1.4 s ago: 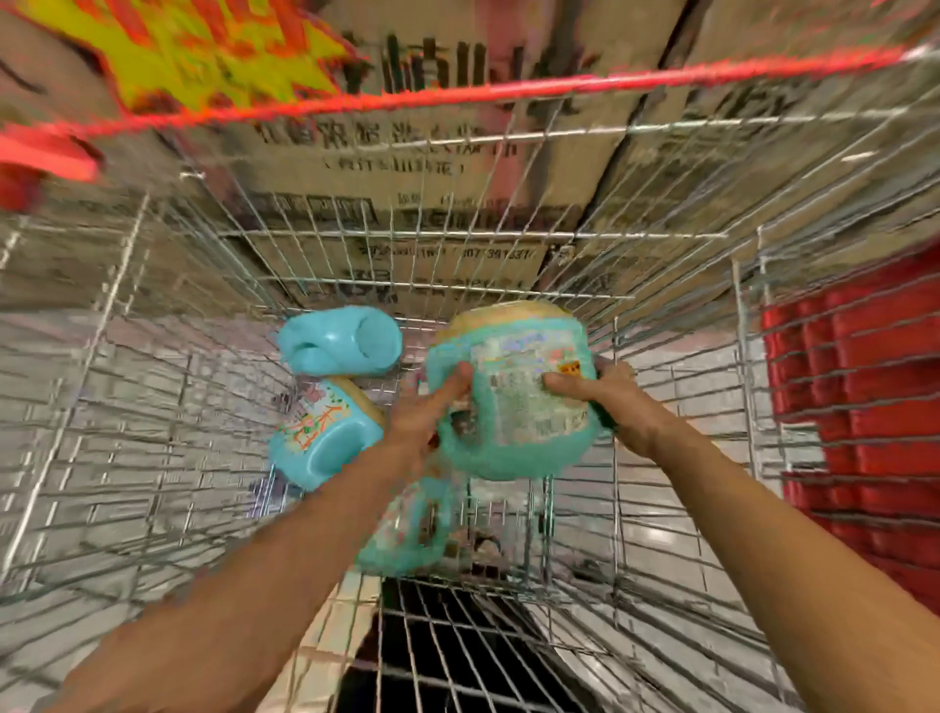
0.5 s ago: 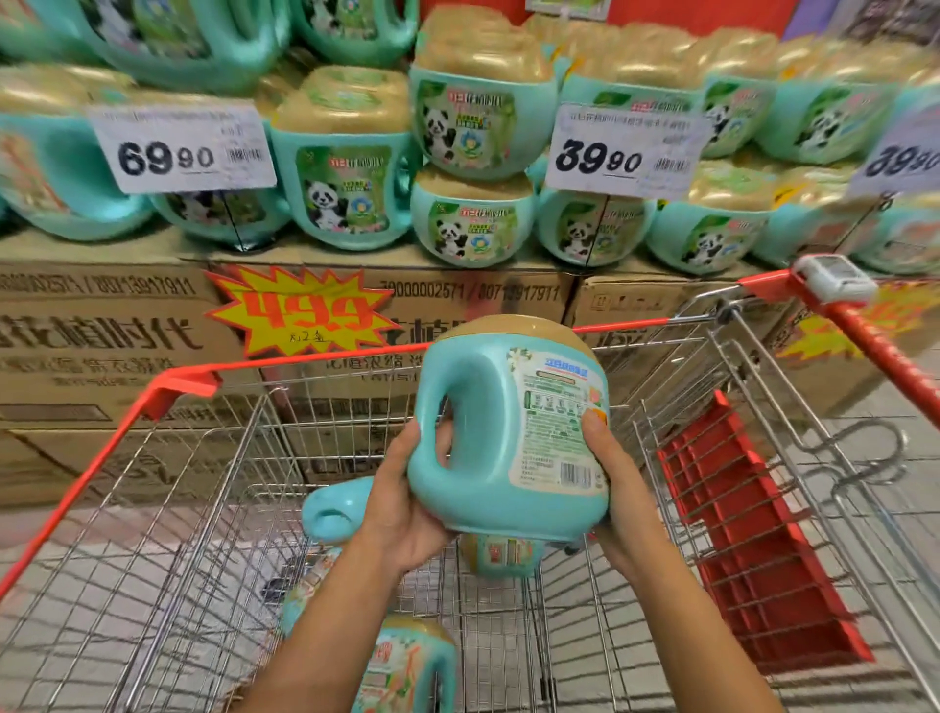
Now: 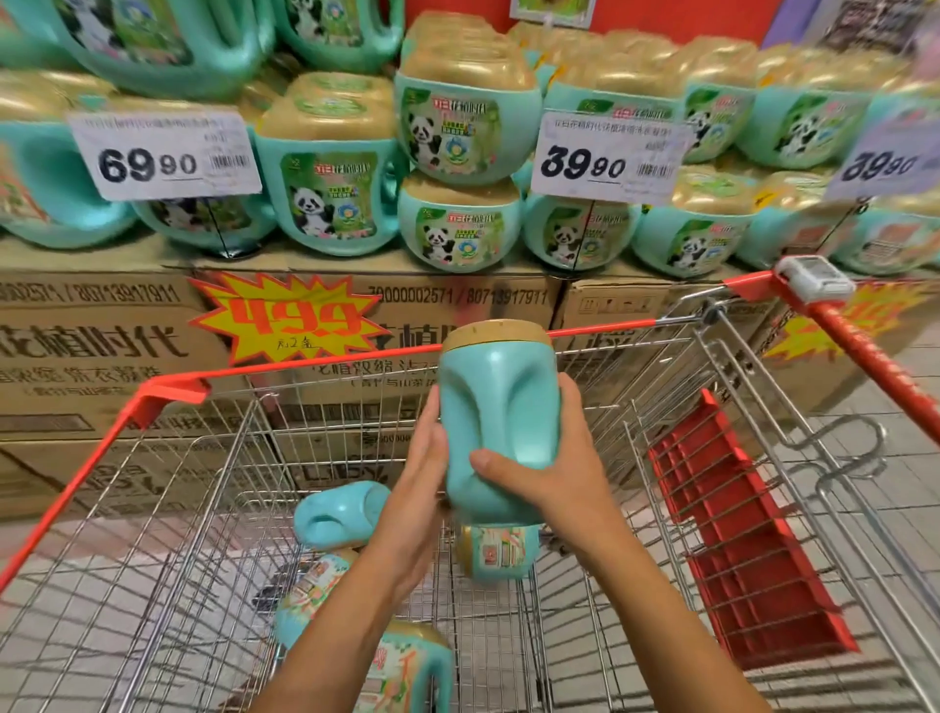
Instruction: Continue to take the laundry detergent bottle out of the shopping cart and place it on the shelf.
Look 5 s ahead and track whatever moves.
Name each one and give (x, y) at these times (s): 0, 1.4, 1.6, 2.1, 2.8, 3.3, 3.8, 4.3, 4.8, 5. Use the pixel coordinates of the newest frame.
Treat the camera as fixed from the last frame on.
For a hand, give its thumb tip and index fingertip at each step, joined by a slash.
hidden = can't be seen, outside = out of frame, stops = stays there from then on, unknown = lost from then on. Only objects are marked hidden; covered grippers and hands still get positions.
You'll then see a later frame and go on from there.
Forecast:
teal detergent bottle with gold lid: (499, 422) outside outside outside outside outside outside outside outside outside
left hand: (462, 428)/(453, 386) outside outside outside outside outside outside outside outside outside
right hand: (476, 472)/(533, 370) outside outside outside outside outside outside/(11, 63) outside/(26, 86) outside/(31, 90) outside/(44, 91)

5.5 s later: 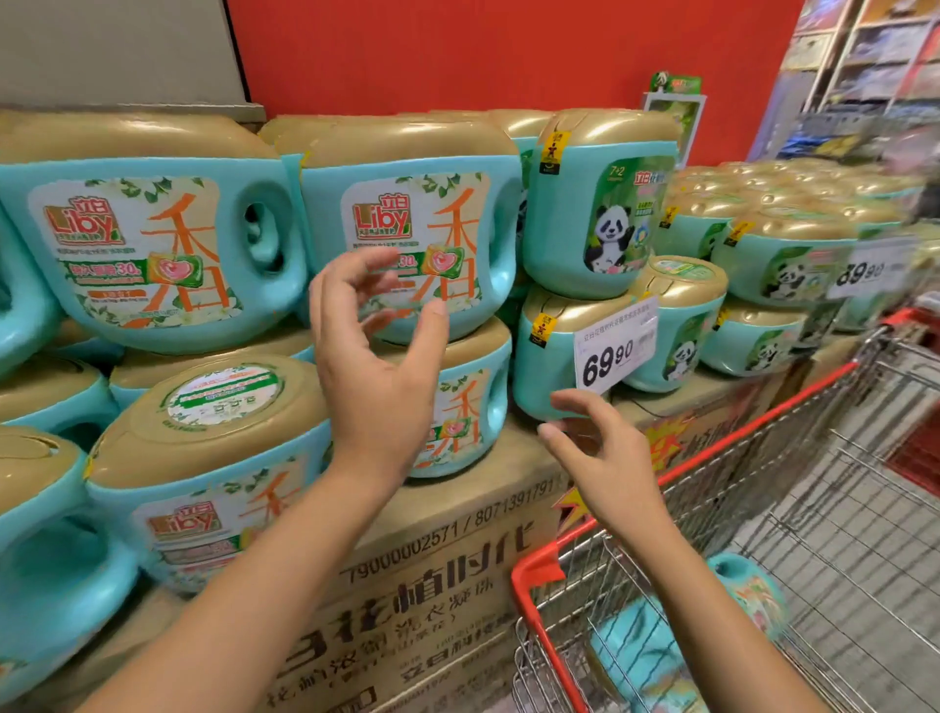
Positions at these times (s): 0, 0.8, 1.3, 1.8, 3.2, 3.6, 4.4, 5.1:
teal detergent bottle with gold lid: hidden outside outside outside (875, 607) (799, 582) (543, 604) (152, 662)
left hand: (445, 306)/(399, 254) (775, 581)/(785, 579) (730, 682)/(720, 674) outside/(703, 708) (841, 556)/(816, 543) (775, 541)/(747, 512) (516, 605)/(459, 535) outside/(68, 578)
right hand: (538, 430)/(544, 397) (866, 655)/(854, 649) outside outside (934, 693)/(931, 698) (889, 619)/(864, 627) (619, 553)/(596, 575) (350, 504)/(336, 505)

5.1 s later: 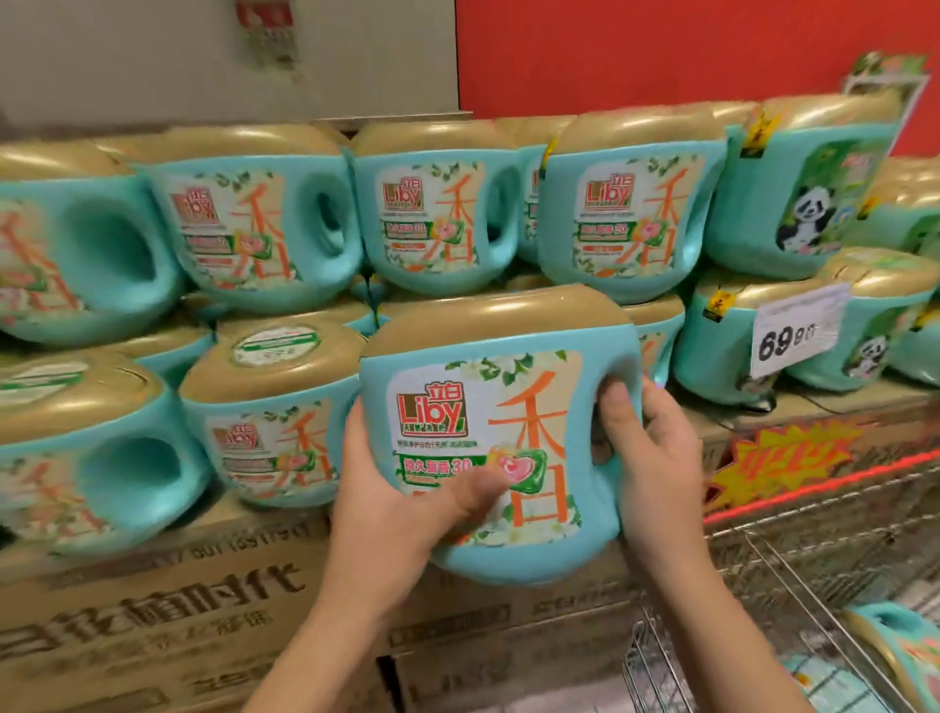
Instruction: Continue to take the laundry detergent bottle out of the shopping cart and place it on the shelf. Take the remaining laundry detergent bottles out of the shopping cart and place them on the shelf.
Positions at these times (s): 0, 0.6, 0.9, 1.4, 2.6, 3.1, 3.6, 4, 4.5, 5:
teal detergent bottle with gold lid: (502, 434) (445, 215) (449, 236) (466, 234) (444, 263) stops
teal detergent bottle with gold lid: (830, 688) (830, 688) (830, 688) (830, 688) (830, 688) (830, 688) (830, 688) (830, 688) (846, 708) outside
left hand: (525, 510)/(435, 392) (435, 217)/(327, 169) (442, 246)/(333, 194) (462, 248)/(369, 189) (537, 438)/(548, 420) outside outside (935, 675)/(914, 685) outside outside
right hand: (602, 378)/(583, 384) (468, 233)/(497, 176) (470, 253)/(509, 203) (490, 385)/(541, 334) (654, 502)/(652, 490) outside outside outside (907, 690)/(906, 686) (807, 672)/(795, 666)

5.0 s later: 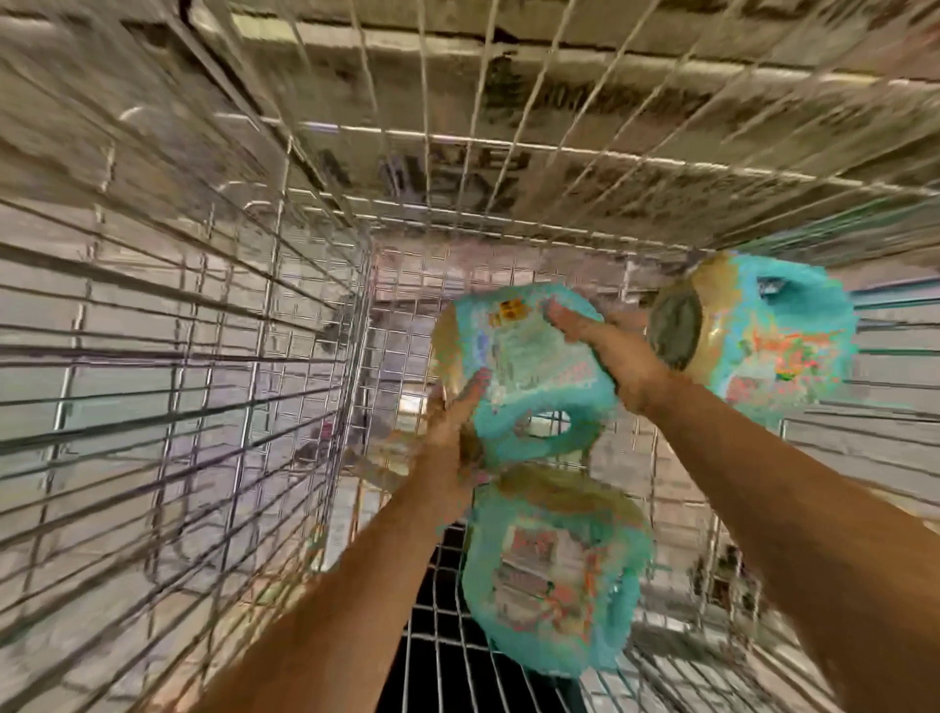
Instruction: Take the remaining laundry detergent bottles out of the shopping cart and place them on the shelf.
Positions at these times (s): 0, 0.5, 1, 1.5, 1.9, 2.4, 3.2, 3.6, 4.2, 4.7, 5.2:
teal detergent bottle with gold lid: (524, 376) (559, 392) (762, 533) hidden hidden hidden hidden hidden hidden hidden hidden
left hand: (499, 382)/(480, 382) (505, 379)/(482, 352) unknown
right hand: (547, 319)/(558, 307) (624, 372)/(600, 366) unknown

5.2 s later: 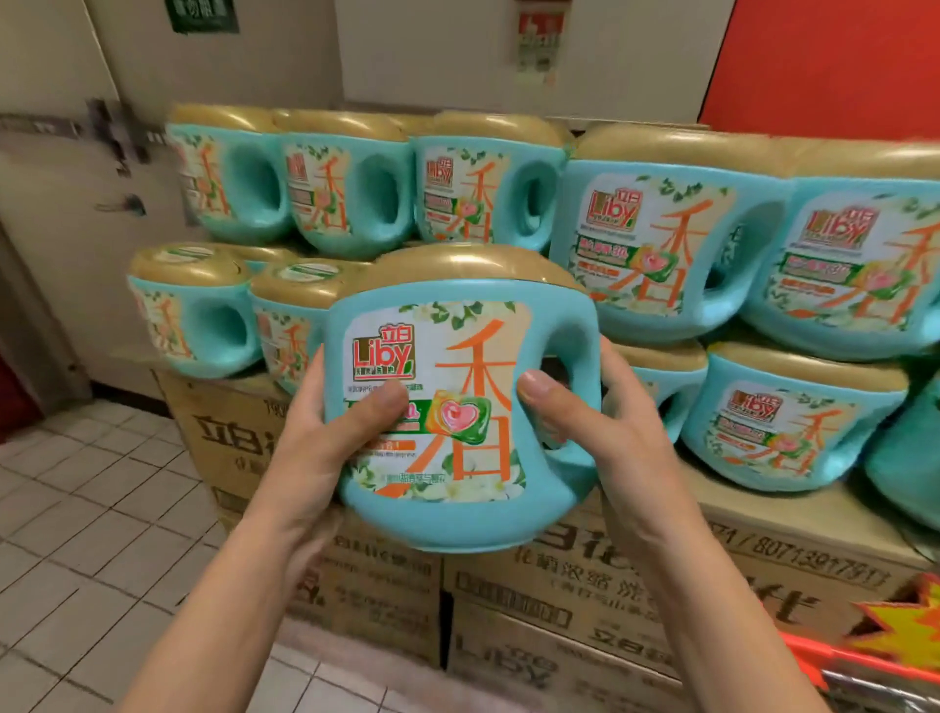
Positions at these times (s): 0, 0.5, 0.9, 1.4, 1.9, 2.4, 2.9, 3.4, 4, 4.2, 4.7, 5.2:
teal detergent bottle with gold lid: (461, 397) (430, 215) (453, 211) (468, 213) (467, 212) (469, 222) stops
left hand: (408, 406)/(393, 334) (353, 204)/(364, 174) (393, 213)/(396, 162) (412, 210)/(398, 155) (414, 210)/(402, 159) (373, 229)/(350, 197) (452, 548)/(461, 547) outside outside outside outside outside
right hand: (520, 382)/(530, 322) (438, 214)/(492, 161) (463, 230)/(539, 190) (424, 370)/(482, 358) (413, 368)/(486, 361) (434, 374)/(480, 367) (566, 670)/(555, 663) outside unknown

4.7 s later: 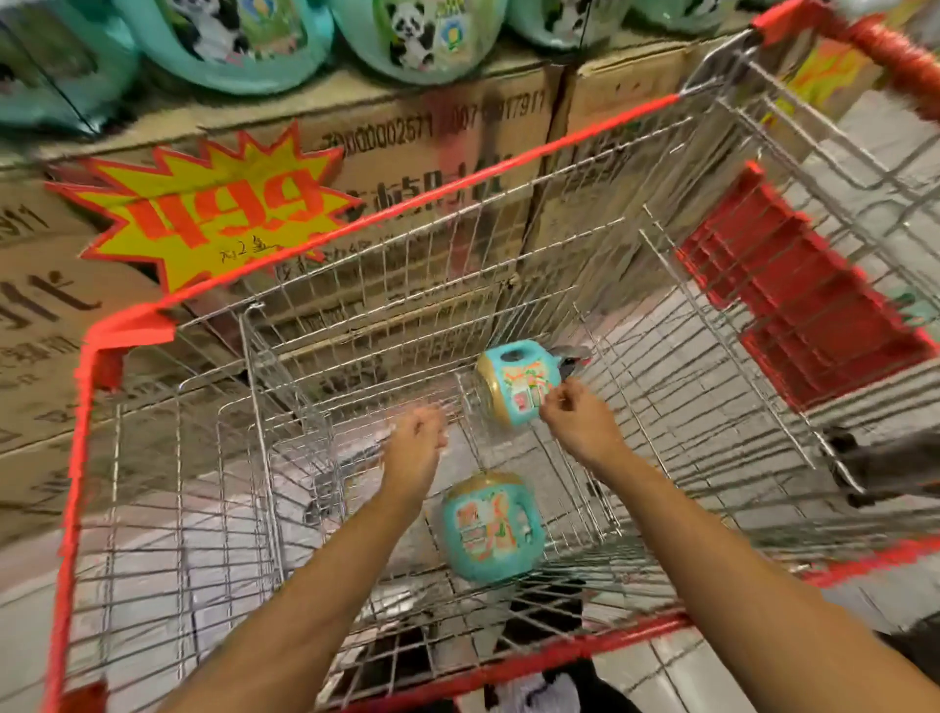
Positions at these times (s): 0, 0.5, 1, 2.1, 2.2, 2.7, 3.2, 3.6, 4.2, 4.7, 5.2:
teal detergent bottle with gold lid: (491, 526) (495, 523) (493, 530) (484, 372) (465, 415) outside hidden hidden hidden hidden hidden
left hand: (438, 414)/(451, 420) (446, 500)/(454, 502) (462, 513)/(463, 519) (399, 361)/(382, 357) (373, 415)/(354, 398) outside unknown
right hand: (542, 401)/(543, 405) (521, 472)/(532, 471) (506, 482)/(504, 509) (553, 310)/(545, 338) (543, 338)/(523, 359) (160, 688)/outside unknown

